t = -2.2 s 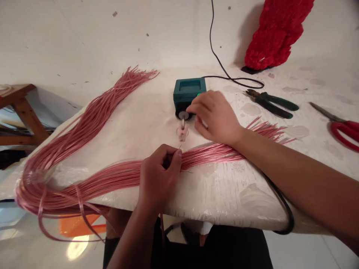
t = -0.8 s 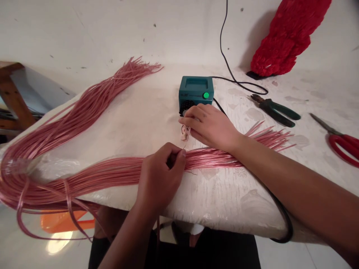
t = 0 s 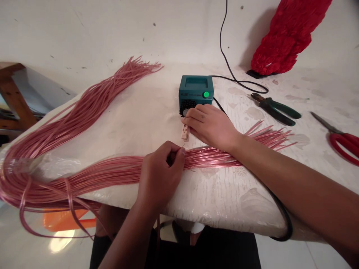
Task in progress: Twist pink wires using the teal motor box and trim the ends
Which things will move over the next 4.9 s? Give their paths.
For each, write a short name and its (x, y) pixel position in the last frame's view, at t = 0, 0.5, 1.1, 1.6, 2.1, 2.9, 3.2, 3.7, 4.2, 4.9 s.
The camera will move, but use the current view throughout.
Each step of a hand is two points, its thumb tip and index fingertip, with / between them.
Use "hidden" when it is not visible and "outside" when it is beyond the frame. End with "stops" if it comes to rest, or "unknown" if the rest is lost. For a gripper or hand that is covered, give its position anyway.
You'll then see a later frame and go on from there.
right hand: (188, 124)/(183, 125) (190, 128)/(183, 124) (205, 110)/(202, 95) (207, 110)/(202, 96) (206, 110)/(203, 95) (207, 109)/(203, 95) (206, 109)/(202, 94) (206, 110)/(202, 95) (204, 110)/(199, 97) (195, 129)/(184, 127)

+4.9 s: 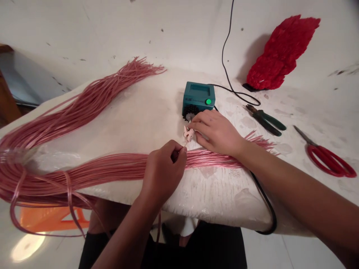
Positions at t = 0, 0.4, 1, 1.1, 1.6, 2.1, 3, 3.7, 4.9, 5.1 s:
right hand: (198, 132)/(188, 129) (196, 126)/(189, 127) (192, 128)/(184, 119) (192, 127)/(184, 119) (192, 127)/(186, 122) (193, 128)/(186, 122) (195, 127)/(189, 127) (196, 127)/(190, 127) (195, 128)/(188, 126) (199, 128)/(189, 118)

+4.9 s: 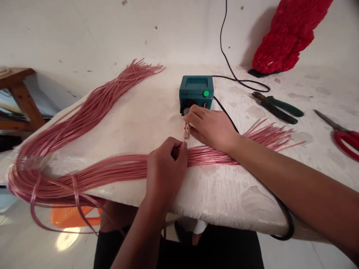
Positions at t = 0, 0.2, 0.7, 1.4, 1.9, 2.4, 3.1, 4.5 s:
single pink wire: (185, 142) (185, 141) (185, 141) (184, 141) (184, 144) (181, 150) (180, 150) (180, 147)
small pale pink clip: (186, 131) (186, 130) (186, 130) (186, 130) (186, 130) (186, 130) (185, 127) (176, 125)
left hand: (182, 147)/(185, 153) (183, 146)/(185, 153) (183, 146)/(184, 154) (182, 146)/(183, 154) (181, 149)/(184, 156) (178, 155)/(180, 162) (178, 154)/(180, 160) (180, 150)/(181, 158)
right hand: (192, 124)/(186, 122) (196, 124)/(186, 114) (209, 111)/(204, 96) (209, 110)/(204, 98) (209, 111)/(204, 98) (200, 118)/(190, 114) (194, 121)/(185, 119) (185, 117)/(175, 110)

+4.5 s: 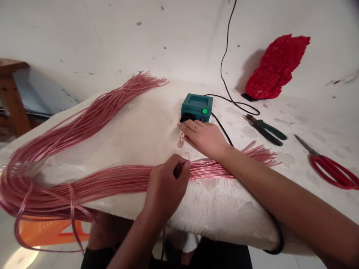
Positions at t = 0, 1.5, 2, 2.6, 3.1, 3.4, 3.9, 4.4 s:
single pink wire: (186, 161) (180, 150) stops
left hand: (186, 164)/(185, 172) (180, 154)/(180, 160) stops

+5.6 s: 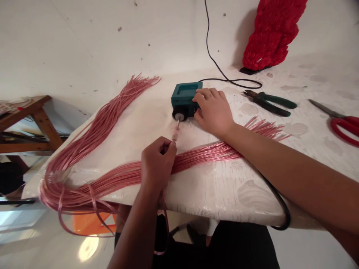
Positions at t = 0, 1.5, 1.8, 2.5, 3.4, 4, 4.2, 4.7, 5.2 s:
single pink wire: (173, 141) (174, 169) (172, 169) (151, 217) outside outside outside outside hidden
red-handled scissors: (338, 120) (338, 120) (342, 127) hidden hidden hidden hidden hidden hidden
left hand: (173, 144)/(175, 150) (176, 171)/(179, 172) (173, 172)/(177, 178) (151, 222)/(156, 233) outside outside outside outside outside
right hand: (200, 111)/(192, 101) (266, 102)/(258, 95) (345, 120)/(347, 120) unknown

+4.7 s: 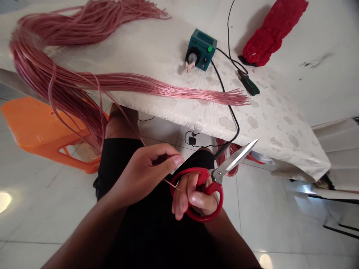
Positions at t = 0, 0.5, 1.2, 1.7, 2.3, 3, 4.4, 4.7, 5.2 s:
single pink wire: (170, 183) (167, 197) (165, 194) (167, 196) (169, 196) (161, 186) (160, 185) (160, 185) (164, 185)
red-handled scissors: (212, 179) (203, 178) (194, 176) (190, 178) (191, 177) (188, 178) (181, 184) (182, 185) (179, 185)
left hand: (180, 157)/(181, 164) (186, 164)/(185, 175) (183, 163)/(183, 173) (184, 164)/(184, 174) (183, 165)/(185, 174) (171, 158)/(169, 172) (175, 161)/(167, 177) (175, 160)/(169, 176) (173, 161)/(168, 172)

